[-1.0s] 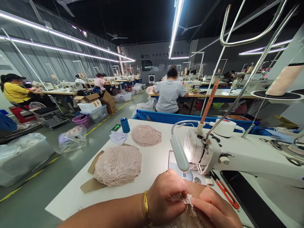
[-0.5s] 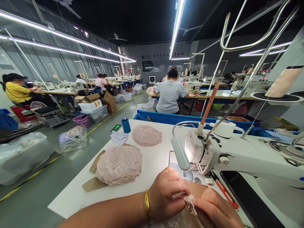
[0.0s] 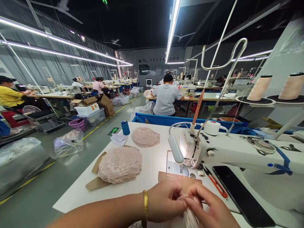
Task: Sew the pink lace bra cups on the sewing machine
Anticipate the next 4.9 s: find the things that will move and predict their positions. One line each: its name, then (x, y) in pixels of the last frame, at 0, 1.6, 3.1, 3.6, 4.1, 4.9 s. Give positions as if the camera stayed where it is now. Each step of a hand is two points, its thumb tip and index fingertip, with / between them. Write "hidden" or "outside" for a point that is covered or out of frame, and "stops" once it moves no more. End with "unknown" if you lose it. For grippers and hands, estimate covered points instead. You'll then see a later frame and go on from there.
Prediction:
pink lace bra cup: (185, 217) (184, 198) hidden hidden (183, 172) (185, 179)
left hand: (189, 210)/(178, 209) (182, 186)/(183, 179) unknown
right hand: (186, 199)/(191, 210) (190, 181)/(183, 173) unknown

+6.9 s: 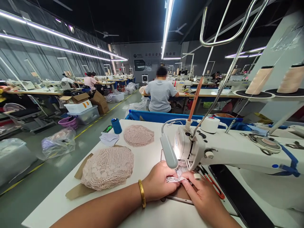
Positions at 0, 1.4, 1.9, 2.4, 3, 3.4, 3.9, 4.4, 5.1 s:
pink lace bra cup: (178, 176) (179, 177) (178, 174) (178, 173) (176, 172) (176, 171) (176, 177) (177, 186) (181, 200)
left hand: (179, 184)/(175, 185) (174, 186)/(176, 188) (171, 185)/(172, 189) (172, 182)/(172, 185) (172, 177)/(171, 180) (171, 177)/(170, 179) unknown
right hand: (183, 179)/(179, 181) (184, 186)/(180, 191) (187, 186)/(181, 187) (189, 185)/(179, 183) (185, 183)/(177, 176) (185, 183)/(177, 175) unknown

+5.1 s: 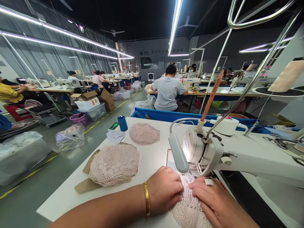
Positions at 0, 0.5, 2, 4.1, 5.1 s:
pink lace bra cup: (189, 204) (188, 202) (186, 181) (161, 207) (168, 209)
left hand: (181, 199)/(180, 194) (182, 196)/(179, 191) (181, 194)/(179, 196) (173, 187)/(167, 179) (184, 187)/(184, 189)

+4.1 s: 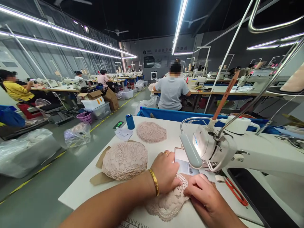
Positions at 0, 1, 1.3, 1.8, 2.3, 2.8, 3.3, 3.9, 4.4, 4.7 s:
pink lace bra cup: (170, 199) (178, 201) (182, 199) (185, 201) (195, 203) (192, 202) (191, 202) (194, 206) stops
left hand: (181, 182)/(175, 175) (193, 182)/(192, 184) (193, 182)/(195, 185) (194, 185)/(196, 188) (197, 189)/(195, 190) (197, 192)/(200, 189) (197, 186)/(194, 187) (199, 196)/(198, 198) (198, 195)/(196, 193) (200, 200)/(193, 199)
right hand: (193, 189)/(187, 195) (194, 182)/(193, 182) (197, 184)/(195, 186) (200, 187)/(196, 189) (204, 190)/(198, 188) (203, 190)/(198, 190) (200, 190)/(196, 184) (204, 195)/(199, 195) (208, 196)/(203, 196) unknown

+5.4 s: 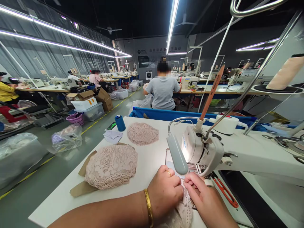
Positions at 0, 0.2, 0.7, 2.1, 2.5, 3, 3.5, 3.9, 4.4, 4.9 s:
pink lace bra cup: (184, 206) (184, 206) (179, 205) (182, 180) (182, 179) (181, 185) (183, 182) (182, 181) (183, 178) (184, 172)
left hand: (181, 185)/(176, 193) (183, 190)/(178, 193) (182, 188)/(177, 185) (175, 184)/(179, 180) (182, 187)/(178, 186) (179, 199)/(179, 200) (179, 191)/(177, 192) (178, 192)/(178, 194) (178, 186)/(175, 189) (177, 181)/(174, 180)
right hand: (186, 181)/(184, 184) (188, 185)/(184, 188) (191, 185)/(182, 175) (190, 185)/(185, 180) (189, 182)/(185, 178) (193, 203)/(186, 203) (195, 193)/(184, 190) (196, 198)/(183, 193) (194, 193)/(182, 189) (196, 187)/(183, 180)

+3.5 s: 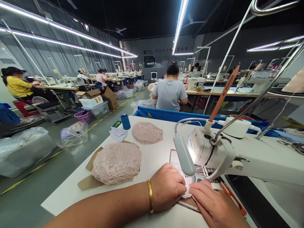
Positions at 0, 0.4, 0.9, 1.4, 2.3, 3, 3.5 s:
pink lace bra cup: (187, 184) (187, 182) (187, 179) (188, 174) (196, 188) (193, 192) (193, 189)
left hand: (183, 192)/(181, 193) (182, 193)/(181, 195) (182, 187)/(179, 189) (181, 181)/(178, 181) (178, 187)/(176, 186) (183, 198)/(183, 195) (183, 194)/(181, 193)
right hand: (199, 196)/(188, 191) (201, 200)/(187, 195) (199, 196)/(186, 190) (201, 189)/(188, 181) (211, 190)/(199, 188) (207, 200)/(194, 200) (206, 196)/(190, 188)

